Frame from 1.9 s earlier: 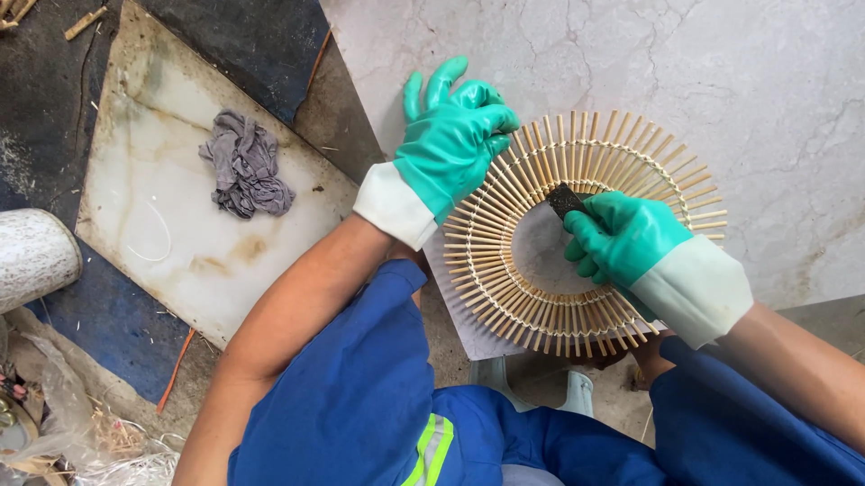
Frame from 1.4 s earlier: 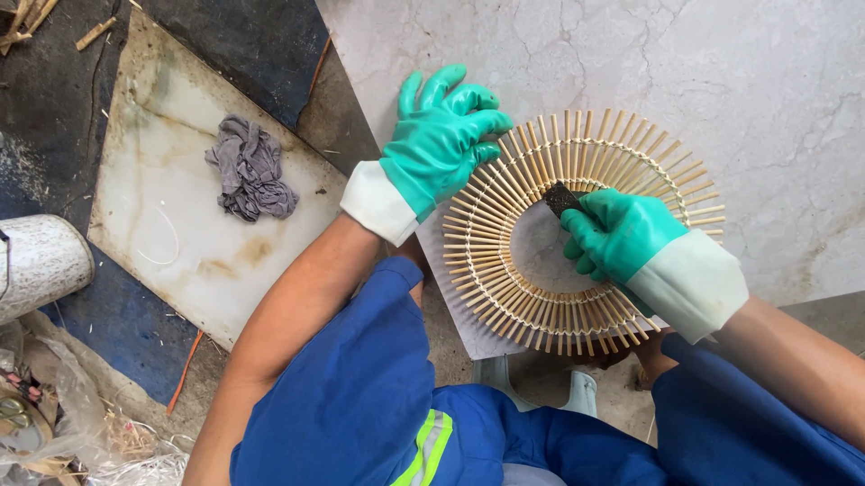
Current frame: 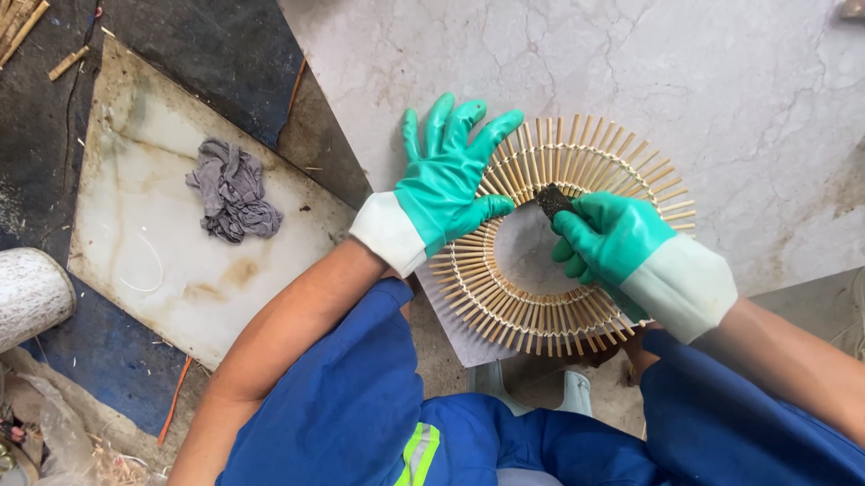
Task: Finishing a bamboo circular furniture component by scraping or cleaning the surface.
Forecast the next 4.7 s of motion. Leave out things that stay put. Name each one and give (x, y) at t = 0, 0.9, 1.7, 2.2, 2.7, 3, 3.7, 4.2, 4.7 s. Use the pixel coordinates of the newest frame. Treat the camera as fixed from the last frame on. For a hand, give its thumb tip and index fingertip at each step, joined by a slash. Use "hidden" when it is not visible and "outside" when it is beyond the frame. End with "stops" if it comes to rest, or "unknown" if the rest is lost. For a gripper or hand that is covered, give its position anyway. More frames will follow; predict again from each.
left hand: (512, 213)/(514, 115) (510, 223)/(500, 123) (509, 226)/(516, 125) (510, 228)/(492, 116) (518, 219)/(516, 116) (516, 222)/(512, 118) (506, 227)/(489, 125) (506, 230)/(494, 126) (508, 235)/(476, 129)

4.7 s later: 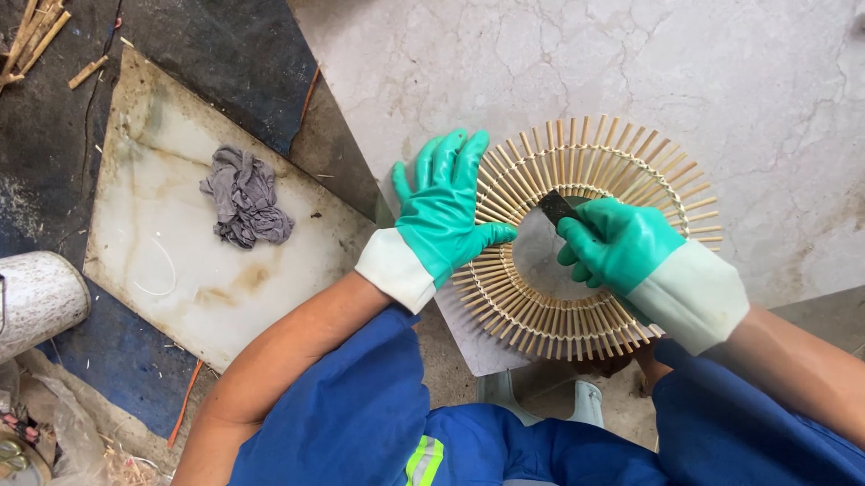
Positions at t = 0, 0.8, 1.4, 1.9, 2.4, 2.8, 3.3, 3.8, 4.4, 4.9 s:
left hand: (513, 242)/(481, 137) (513, 241)/(494, 139) (511, 243)/(494, 138) (513, 243)/(498, 141) (512, 243)/(511, 135) (513, 247)/(508, 137) (514, 243)/(495, 140) (508, 246)/(479, 127) (515, 229)/(505, 126) (512, 235)/(501, 127)
right hand: (563, 226)/(562, 233) (563, 222)/(562, 236) (566, 221)/(563, 232) (565, 221)/(565, 234) (566, 220)/(564, 235) (568, 223)/(564, 233) (569, 220)/(565, 230) (574, 213)/(567, 216) (560, 219)/(555, 230) (558, 220)/(557, 230)

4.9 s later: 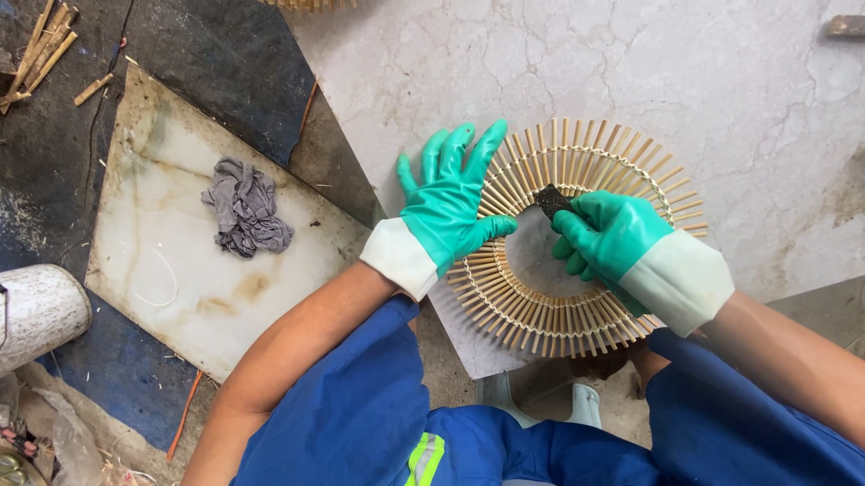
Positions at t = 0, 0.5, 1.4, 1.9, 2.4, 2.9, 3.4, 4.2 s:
left hand: (512, 236)/(499, 130) (505, 238)/(481, 141) (507, 237)/(481, 145) (508, 233)/(487, 139) (507, 231)/(498, 141) (506, 233)/(499, 137) (509, 236)/(489, 140) (506, 236)/(491, 140)

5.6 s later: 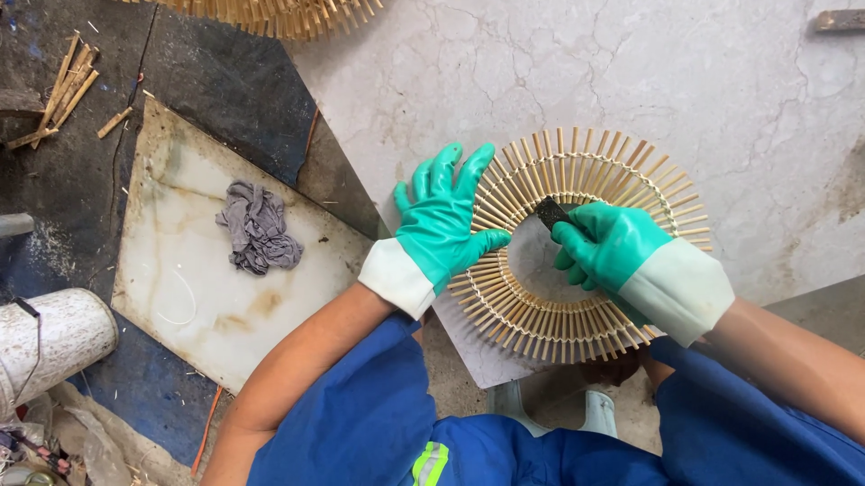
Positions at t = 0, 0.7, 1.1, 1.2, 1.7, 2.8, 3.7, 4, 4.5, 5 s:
dark flat scraper: (554, 216) (552, 211) (549, 217) (549, 216) (549, 215) (544, 224) (553, 220) (551, 219) (557, 211) (559, 195)
left hand: (506, 245)/(487, 151) (508, 249)/(493, 143) (508, 226)/(491, 146) (509, 222)/(491, 147) (507, 217)/(486, 151) (505, 215)/(478, 159) (510, 233)/(480, 158) stops
right hand: (557, 232)/(556, 239) (556, 227)/(552, 235) (550, 229)/(552, 239) (554, 230)/(552, 238) (554, 228)/(552, 234) (548, 238)/(549, 243) (556, 233)/(555, 245) (555, 232)/(556, 249) (560, 225)/(556, 238) (564, 214)/(561, 219)

